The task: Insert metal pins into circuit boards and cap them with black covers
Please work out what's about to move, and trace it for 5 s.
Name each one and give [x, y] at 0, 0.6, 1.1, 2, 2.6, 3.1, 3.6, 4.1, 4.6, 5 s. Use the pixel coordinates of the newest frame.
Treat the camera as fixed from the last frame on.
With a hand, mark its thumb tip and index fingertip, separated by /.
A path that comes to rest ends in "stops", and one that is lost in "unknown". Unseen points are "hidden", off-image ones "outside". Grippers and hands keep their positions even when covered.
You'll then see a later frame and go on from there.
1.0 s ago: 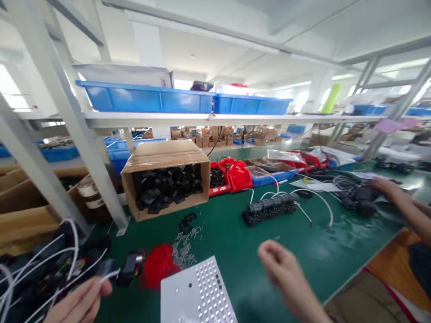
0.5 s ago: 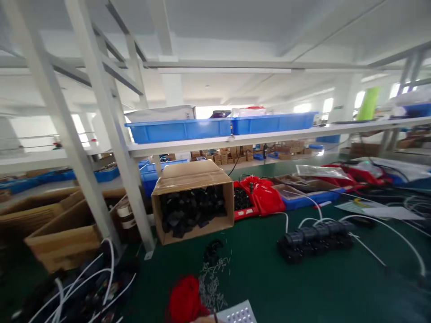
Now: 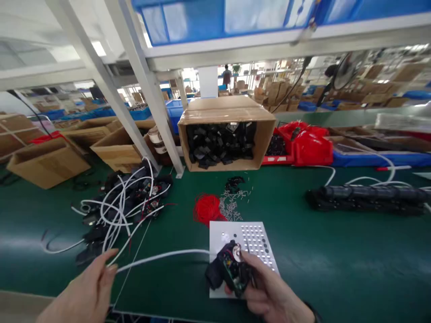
black circuit board housing with white cable: [230, 267] [214, 255] [218, 252] [228, 256] [216, 256] stops
metal tweezers: hidden [233, 240] [239, 245] hidden hidden hidden [197, 189] [224, 163] [247, 181] [308, 208]
thin red rubber ring: hidden hidden hidden hidden hidden hidden hidden [222, 184] [240, 205] [270, 224]
left hand: [131, 270]/[126, 250] [224, 278]/[210, 237] [232, 273]/[218, 238] [235, 262]/[229, 241] [229, 274]/[212, 241] [232, 284]/[217, 247] [231, 288]/[219, 247] [224, 282]/[216, 243] [224, 273]/[212, 237] [224, 269]/[213, 238]
right hand: [239, 252]/[230, 270] [225, 240]/[219, 234] [232, 241]/[229, 245] [243, 275]/[233, 276] [226, 245]/[227, 252] [216, 198]/[220, 201] [197, 192]/[201, 191] [217, 169]/[222, 170] [237, 187]/[244, 190] [294, 206]/[296, 213]

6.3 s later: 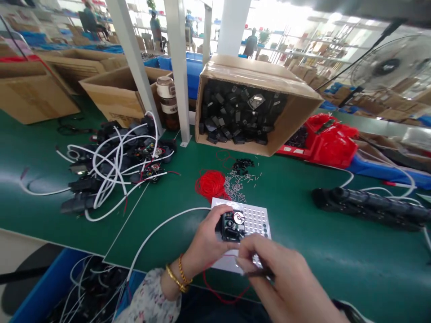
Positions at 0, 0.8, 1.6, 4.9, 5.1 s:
metal tweezers: [257, 272] [252, 214] [236, 201] [245, 240] [244, 239]
thin red rubber ring: [226, 287] [236, 216] [226, 224] hidden hidden
left hand: [240, 242]/[234, 212] [243, 251]/[233, 212] [242, 248]/[223, 203] [225, 235]/[222, 200] [226, 235]/[222, 200]
right hand: [250, 257]/[250, 265] [243, 212]/[245, 219] [231, 206]/[229, 210] [235, 234]/[241, 207] [231, 233]/[238, 205]

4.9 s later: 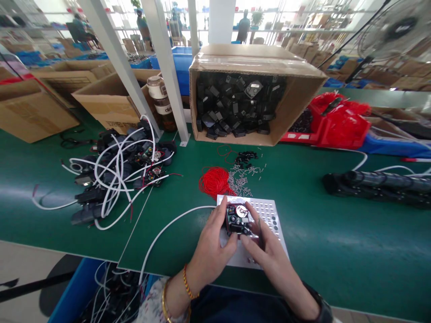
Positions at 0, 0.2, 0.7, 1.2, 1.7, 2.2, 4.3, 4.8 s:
black circuit board housing with white cable: [238, 220] [237, 218] [237, 219] [236, 219] [233, 219] [234, 220] [233, 229] [235, 235]
metal tweezers: [253, 237] [252, 235] [261, 233] [266, 237] [267, 152] [272, 156] hidden [252, 216]
left hand: [232, 233]/[226, 197] [233, 233]/[225, 198] [233, 233]/[225, 196] [239, 236]/[228, 205] [233, 233]/[226, 207] [237, 238]/[228, 205] [248, 255]/[232, 216] [235, 252]/[229, 221]
right hand: [242, 231]/[247, 203] [238, 231]/[243, 201] [247, 229]/[246, 205] [250, 228]/[243, 210] [263, 157]/[264, 156] [259, 162]/[258, 166] unknown

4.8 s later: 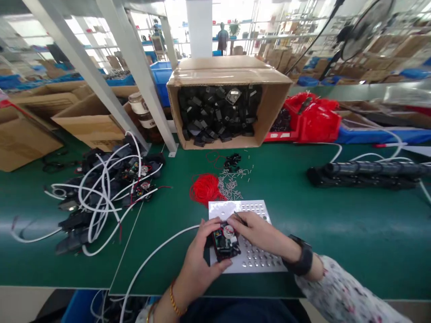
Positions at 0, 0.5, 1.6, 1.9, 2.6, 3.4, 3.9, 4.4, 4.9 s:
black circuit board housing with white cable: [226, 241] [223, 234] [222, 237] [222, 238] [224, 238] [241, 278] stops
metal tweezers: [240, 220] [247, 231] [249, 234] [250, 235] [249, 244] [280, 238] stops
left hand: [228, 260]/[219, 228] [212, 237]/[216, 218] [220, 251]/[217, 220] [220, 253]/[217, 221] [229, 254]/[215, 221] [253, 316]/[250, 269] [251, 315]/[246, 269] stops
right hand: [226, 220]/[234, 234] [231, 235]/[223, 221] [230, 250]/[221, 234] [229, 250]/[222, 235] [234, 249]/[222, 226] [259, 233]/[261, 236] stops

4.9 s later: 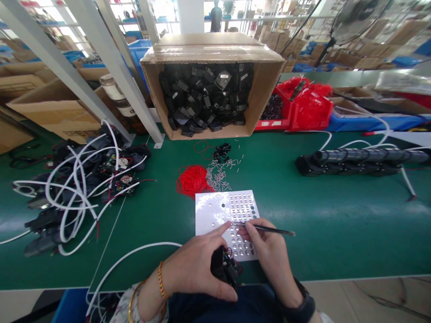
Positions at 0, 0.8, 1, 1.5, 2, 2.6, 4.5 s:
black circuit board housing with white cable: [226, 267] [207, 227] [206, 226] [207, 226] [206, 225] [207, 223] hidden
metal tweezers: [266, 229] [248, 227] [246, 224] [246, 225] [246, 224] [244, 221] hidden
left hand: [234, 304]/[232, 262] [220, 245]/[201, 209] [221, 246]/[202, 210] [219, 244]/[202, 210] stops
right hand: [246, 223]/[247, 226] [237, 223]/[237, 225] [229, 223]/[230, 224] [226, 224]/[228, 224] [225, 224]/[227, 223] [223, 222]/[225, 220] [208, 125]/[211, 121]

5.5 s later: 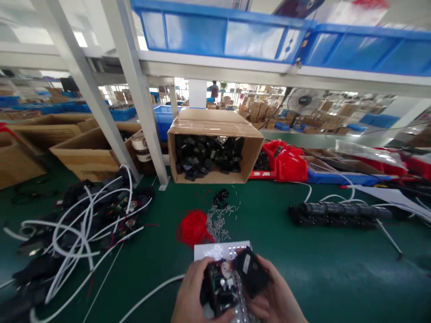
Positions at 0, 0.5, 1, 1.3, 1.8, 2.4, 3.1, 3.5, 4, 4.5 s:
black circuit board housing with white cable: hidden [225, 278] [230, 279] [227, 281] [214, 272] [211, 269] [206, 281] [208, 268] hidden hidden
metal tweezers: hidden hidden [244, 251] [241, 256] [237, 264] [231, 273] [242, 240] [235, 240] [225, 239] [224, 271]
black plastic cover: [251, 272] [240, 276] [243, 269] [235, 278] [219, 269] [213, 266] [211, 279] [214, 266] hidden hidden
right hand: [252, 257]/[239, 254] [242, 273]/[231, 251] [243, 257]/[232, 249] [238, 274]/[227, 253] unknown

